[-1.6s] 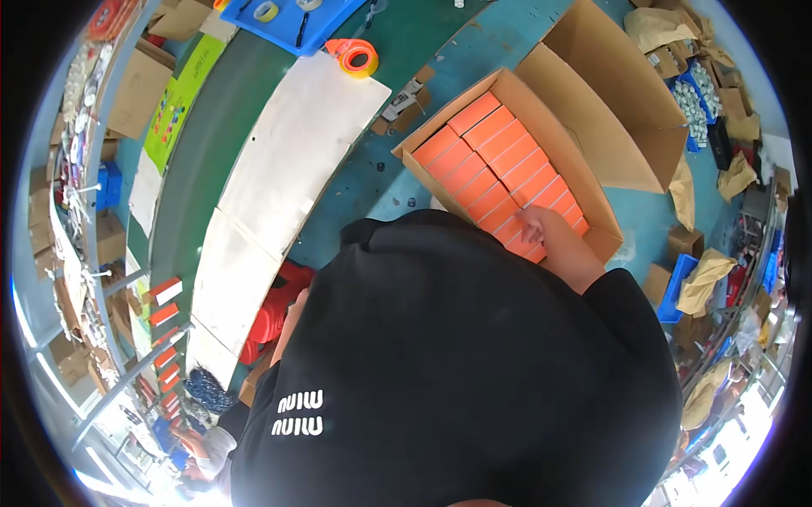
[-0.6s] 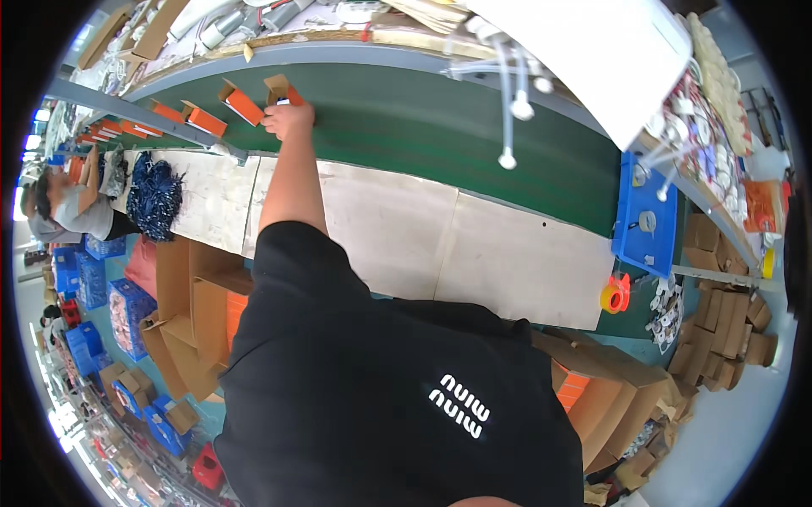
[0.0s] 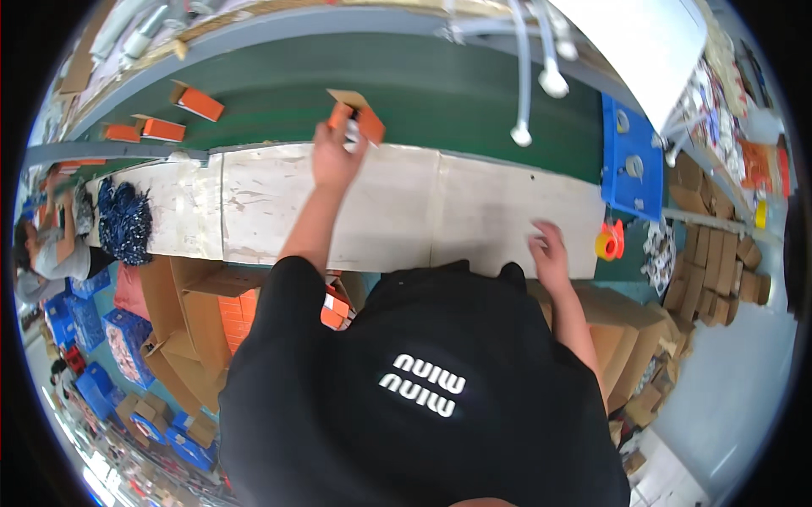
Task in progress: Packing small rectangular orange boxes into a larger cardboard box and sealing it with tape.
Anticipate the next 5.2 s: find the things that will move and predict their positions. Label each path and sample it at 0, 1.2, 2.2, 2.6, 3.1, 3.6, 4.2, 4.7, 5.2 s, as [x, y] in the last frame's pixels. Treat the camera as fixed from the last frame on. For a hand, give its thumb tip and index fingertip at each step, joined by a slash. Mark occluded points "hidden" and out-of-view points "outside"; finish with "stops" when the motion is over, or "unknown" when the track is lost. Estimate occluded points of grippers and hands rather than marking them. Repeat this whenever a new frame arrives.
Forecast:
small orange box: [358, 119] [482, 257] [476, 253] [465, 262] [451, 250] [528, 316] [533, 414] [505, 392] [542, 408]
small orange box: [199, 103] [199, 103] [199, 103] [199, 103] [199, 103] [260, 90] [538, 289] [513, 264] [490, 251]
left hand: [364, 136]/[346, 105] [466, 260]/[484, 241] [475, 242]/[474, 219] [379, 257]/[378, 243] [247, 133]/[227, 125] [269, 88]/[256, 70] [511, 268]/[516, 242] [496, 251]/[485, 225] [474, 235]/[454, 217]
right hand: [532, 243]/[533, 224] [472, 261]/[482, 231] [476, 246]/[483, 219] [473, 243]/[478, 218] [474, 255]/[490, 231] [544, 328]/[550, 326] [543, 407]/[538, 416] [512, 383]/[509, 393] [550, 369]/[554, 373]

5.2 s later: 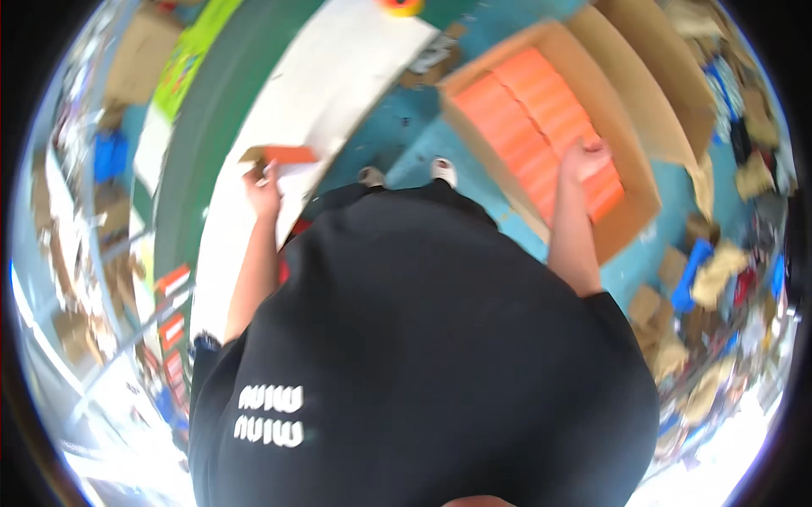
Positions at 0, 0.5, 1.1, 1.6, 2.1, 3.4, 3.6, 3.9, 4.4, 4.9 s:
small orange box: [282, 157] [292, 151] [282, 179] [283, 170] [283, 167] [616, 179] [606, 237] [577, 242] [564, 243] [562, 241]
left hand: [275, 159]/[262, 167] [283, 155]/[288, 152] [291, 179]/[284, 156] [295, 176]/[290, 153] [296, 170]/[292, 150] [354, 155]/[363, 156] [381, 158]/[389, 160] [420, 169]/[425, 172] [465, 187]/[464, 186] [472, 194]/[471, 193]
right hand: [581, 155]/[591, 156] [303, 137]/[312, 104] [303, 180]/[286, 156] [305, 171]/[291, 148] [305, 168]/[289, 147] [640, 173]/[660, 186] [623, 208]/[639, 212] [592, 216]/[602, 224] [574, 223]/[593, 216] [574, 219]/[590, 219]

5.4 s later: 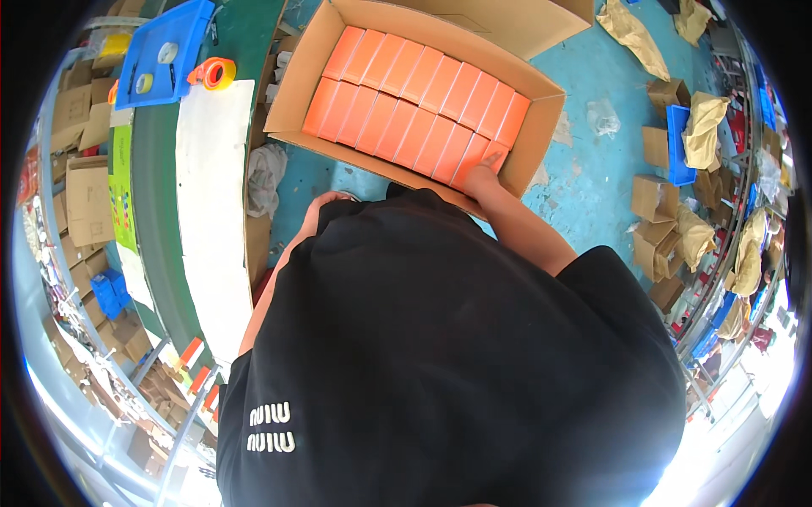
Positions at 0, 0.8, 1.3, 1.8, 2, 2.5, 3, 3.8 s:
left hand: [345, 203]/[348, 201] [336, 199]/[342, 194] [331, 207]/[338, 199] [335, 200]/[340, 195] [336, 187]/[336, 185] [324, 113]/[303, 111] [427, 130]/[373, 106] [433, 136]/[385, 104]
right hand: [472, 194]/[482, 172] [477, 196]/[485, 184] [475, 178]/[508, 180] [473, 191]/[501, 167] [470, 195]/[492, 168] [523, 142]/[541, 148] [446, 114]/[473, 128] [477, 81]/[499, 83]

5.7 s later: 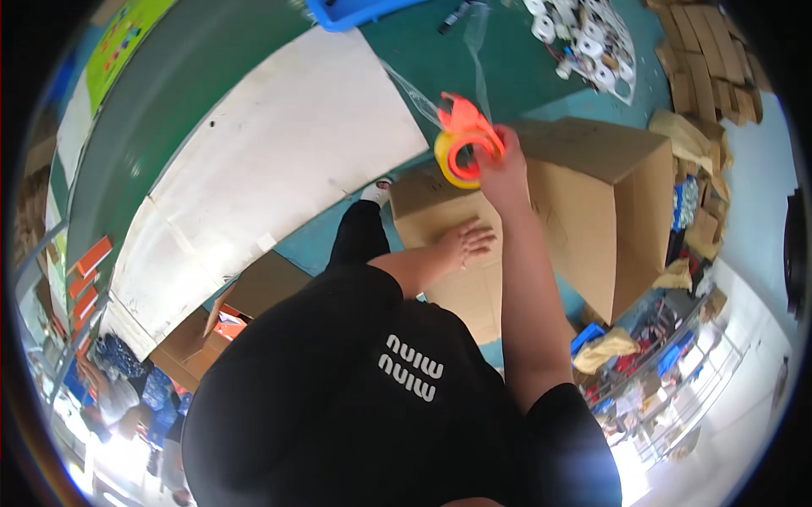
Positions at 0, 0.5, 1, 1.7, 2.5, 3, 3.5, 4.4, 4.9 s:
large cardboard box: [454, 251] [477, 256] stops
orange tape dispenser: [467, 143] [533, 298] [500, 286] [487, 280] [495, 287] [491, 287] [486, 287] [493, 291] [494, 291]
crumpled strip of clear tape: [412, 91] [509, 209] [526, 221] [533, 224] [523, 239] [466, 252] [507, 255] [470, 176] [457, 195]
left hand: [464, 266]/[484, 242] [462, 256]/[487, 239] [462, 253]/[484, 234] [458, 255]/[483, 239] [493, 237]/[484, 236] [437, 230]/[439, 235] [479, 277]/[494, 262] [443, 133]/[442, 132] [458, 167]/[472, 174]
right hand: [479, 144]/[489, 127] [536, 286]/[555, 293] [489, 281]/[491, 272] [477, 284]/[477, 271] stops

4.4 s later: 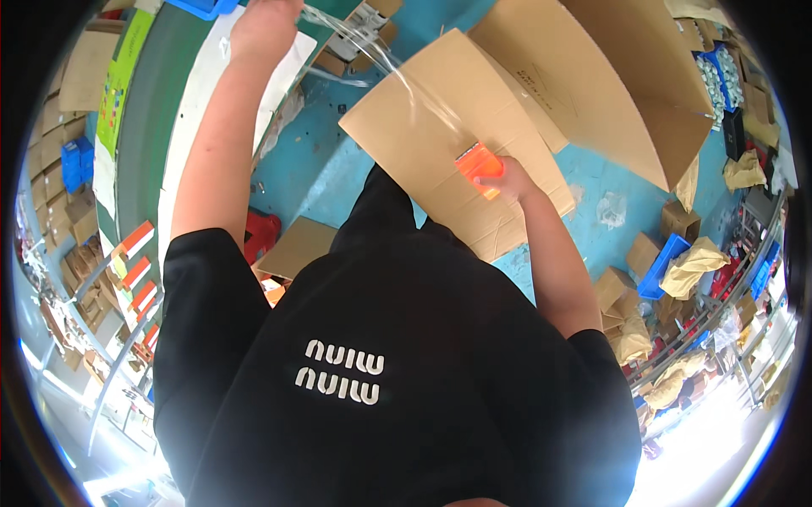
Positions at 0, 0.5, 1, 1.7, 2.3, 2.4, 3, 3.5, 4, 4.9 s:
orange tape dispenser: [482, 169] [480, 166] [475, 163] [473, 161] [467, 150] [463, 147] [477, 158] [481, 160] [478, 158] [483, 182]
crumpled strip of clear tape: [362, 44] [352, 64] [339, 72] [339, 75] [388, 188] [316, 158] [261, 151] [280, 127] [267, 94] hidden
left hand: [287, 22]/[291, 22] [303, 34]/[322, 32] [301, 37]/[315, 38] [322, 22]/[311, 44] [392, 178]/[360, 201] [291, 123]/[290, 125] [236, 105]/[228, 113] [257, 104]/[256, 104] [261, 96]/[247, 88] [476, 163]/[486, 164]
right hand: [475, 181]/[478, 169] [473, 177]/[474, 163] [471, 174]/[474, 163] [467, 172]/[471, 160] [456, 151]/[470, 146] [457, 158]/[473, 149] [469, 164]/[476, 157] [472, 164]/[478, 158] [473, 167]/[478, 160] [481, 205]/[485, 181]

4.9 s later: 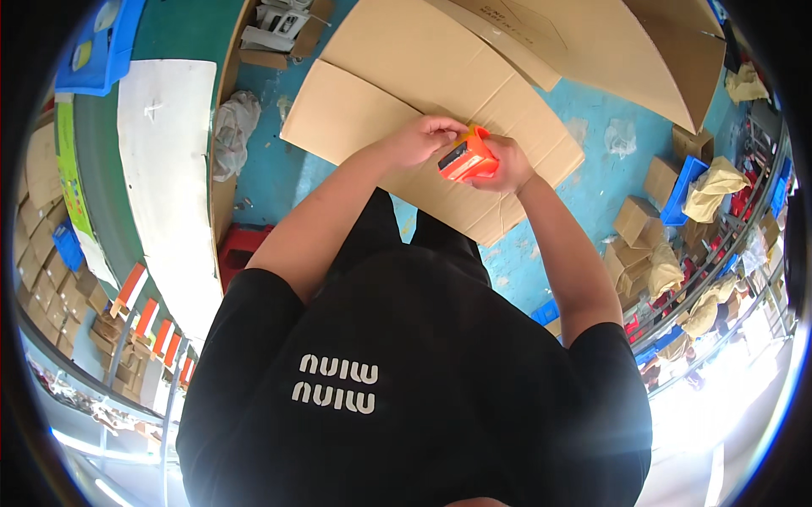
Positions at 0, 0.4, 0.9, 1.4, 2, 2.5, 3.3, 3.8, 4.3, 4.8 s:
orange tape dispenser: [468, 155] [469, 158] [467, 157] [465, 162] [463, 160] [463, 161] [460, 148] [444, 141] [445, 140] [455, 155]
left hand: [453, 135]/[466, 132] [455, 137]/[477, 140] [459, 130]/[461, 135] [458, 143]/[445, 141] [455, 140]/[442, 139] [435, 130]/[467, 130] [442, 129]/[448, 124] [424, 116]/[436, 113] [420, 103]/[423, 104] [267, 37]/[265, 35]
right hand: [471, 183]/[471, 152] [470, 185]/[470, 151] [469, 186]/[468, 152] [466, 189]/[467, 158] [463, 188]/[466, 158] [463, 189]/[464, 158] [457, 173]/[471, 155] [438, 168]/[468, 158] [435, 158]/[453, 144] [451, 174]/[462, 158]

